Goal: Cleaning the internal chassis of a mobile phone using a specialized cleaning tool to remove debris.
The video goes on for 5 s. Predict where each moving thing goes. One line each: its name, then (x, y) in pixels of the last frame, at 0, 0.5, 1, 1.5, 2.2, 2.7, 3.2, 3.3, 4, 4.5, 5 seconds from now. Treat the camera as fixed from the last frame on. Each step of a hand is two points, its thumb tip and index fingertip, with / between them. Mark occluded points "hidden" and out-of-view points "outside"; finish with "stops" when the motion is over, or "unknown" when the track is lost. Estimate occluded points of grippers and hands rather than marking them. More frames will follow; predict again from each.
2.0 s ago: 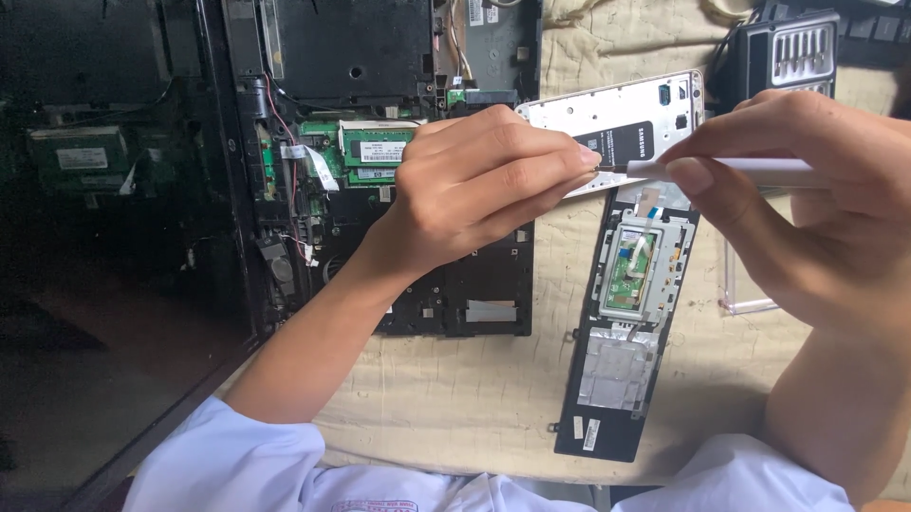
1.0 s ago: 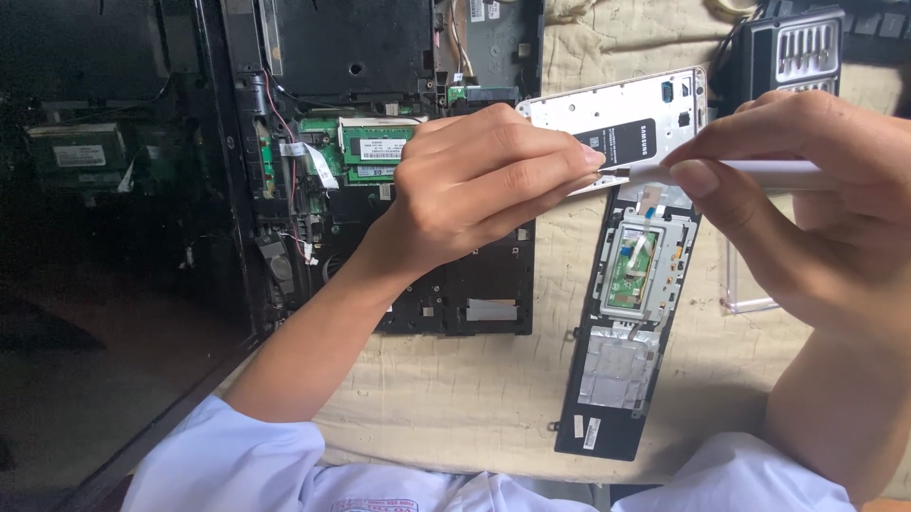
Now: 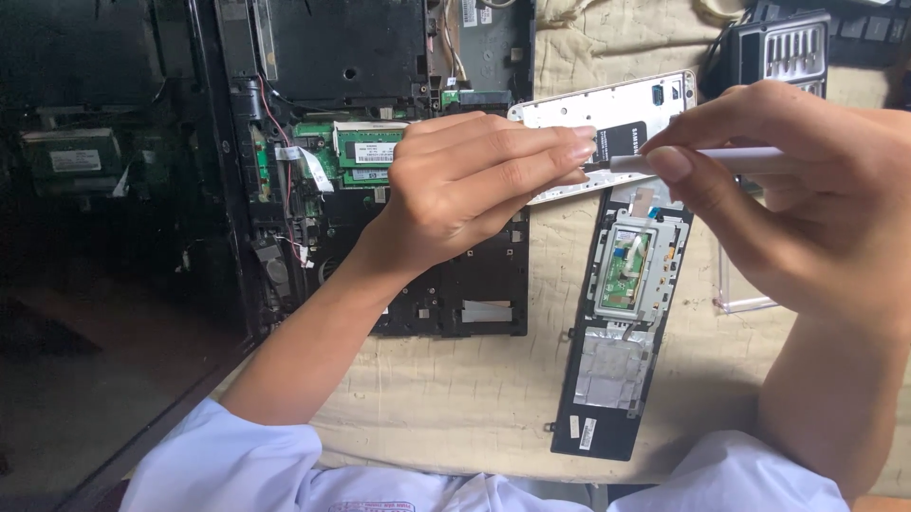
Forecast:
white precision screwdriver: (719, 161) (685, 189) (653, 178) (644, 176) (631, 187) (627, 193) (630, 189) (631, 192) (619, 185) stops
left hand: (572, 171)/(584, 154) (572, 151)/(577, 137) (568, 174)/(572, 172) (564, 174)/(567, 174) (565, 179)/(564, 179) stops
right hand: (655, 154)/(672, 139) (649, 196)/(649, 186) (644, 194)/(640, 178) (634, 192)/(637, 175) (623, 200)/(642, 170) (615, 211)/(631, 162) (618, 204)/(640, 153) (636, 206)/(642, 156) (645, 194)/(643, 160) (638, 193)/(638, 167) (638, 197)/(642, 171)

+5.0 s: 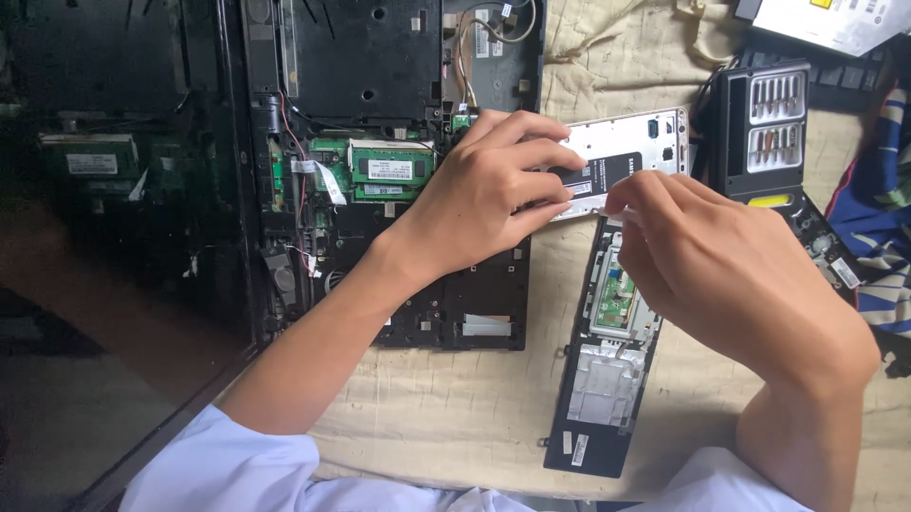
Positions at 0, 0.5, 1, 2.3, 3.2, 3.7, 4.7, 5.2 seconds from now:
white precision screwdriver: (623, 216) (616, 205) (607, 218) (614, 214) (603, 212) (606, 207) (594, 203) (609, 194)
left hand: (564, 203)/(560, 206) (564, 204)/(560, 207) (567, 203)/(561, 208) (565, 202)/(559, 207) (564, 206)/(559, 210) (563, 207)/(559, 209) (559, 202)/(556, 204) (570, 186)/(572, 179)
right hand: (635, 229)/(639, 205) (620, 226)/(634, 201) (627, 233)/(623, 225) (622, 224)/(611, 197) (615, 233)/(611, 211) (614, 230)/(613, 198) (608, 221)/(592, 191) (618, 199)/(626, 195)

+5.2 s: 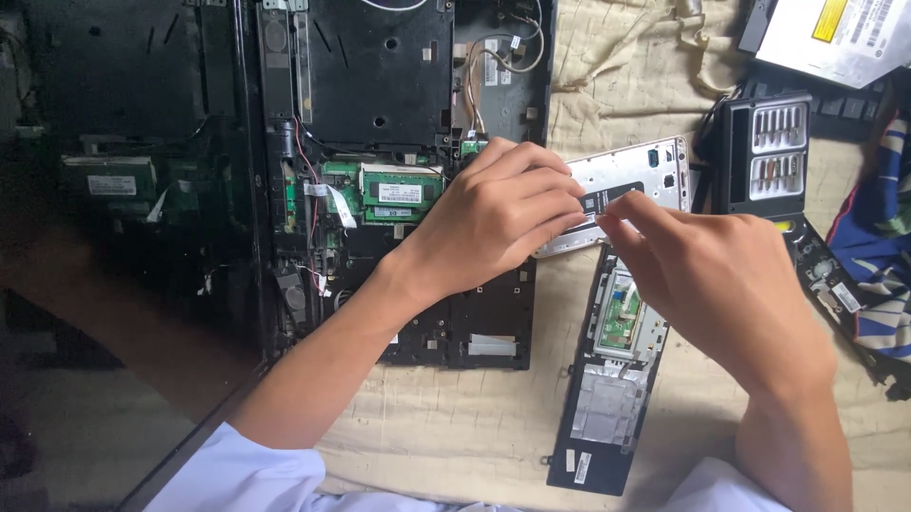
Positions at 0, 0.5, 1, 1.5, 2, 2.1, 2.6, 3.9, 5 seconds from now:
white precision screwdriver: (615, 222) (655, 222) (673, 218) (670, 206) (658, 205) (658, 204) (655, 202) (644, 208) (645, 210)
left hand: (577, 215)/(580, 207) (568, 201)/(562, 205) (576, 203)/(585, 198) (571, 196)/(586, 190) (574, 200)/(588, 197) stops
right hand: (624, 227)/(632, 223) (655, 218)/(646, 201) (646, 221)/(643, 196) (660, 217)/(636, 188) (667, 217)/(638, 193) (665, 215)/(636, 193) (665, 213)/(635, 192) (665, 217)/(638, 198) (660, 223)/(635, 201)

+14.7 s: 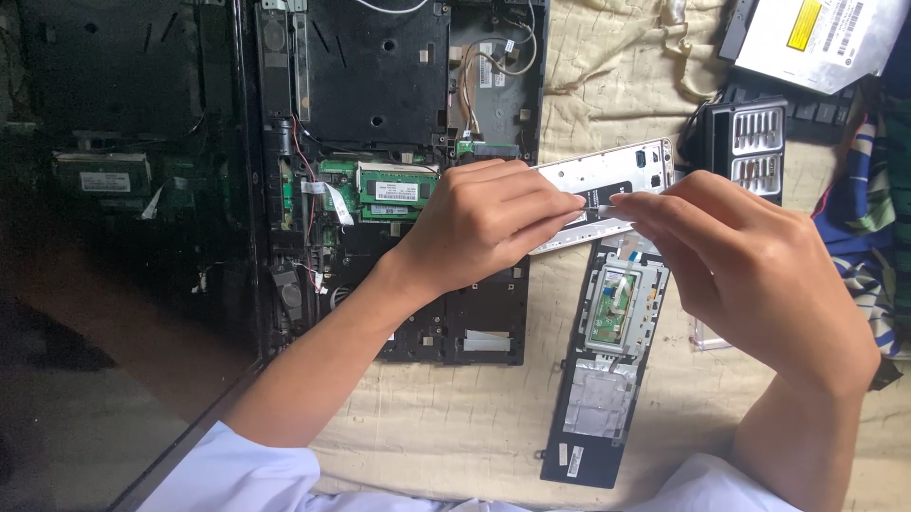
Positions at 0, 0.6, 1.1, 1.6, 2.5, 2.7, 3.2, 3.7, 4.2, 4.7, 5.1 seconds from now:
white precision screwdriver: (621, 213) (619, 211) (616, 211) (617, 212) (613, 212) (613, 213) (636, 202) (636, 204) (646, 203) stops
left hand: (564, 212)/(574, 206) (563, 211)/(573, 205) (561, 212)/(574, 203) (557, 213)/(575, 204) (559, 211)/(572, 202) (560, 211)/(574, 201) (588, 230)/(574, 115) (581, 229)/(580, 124) stops
right hand: (647, 227)/(623, 205) (645, 223)/(623, 202) (639, 223)/(618, 202) (635, 224)/(616, 203) (632, 224)/(611, 201) (633, 225)/(612, 202) (657, 216)/(637, 190) (653, 218)/(635, 192) (663, 211)/(644, 190) stops

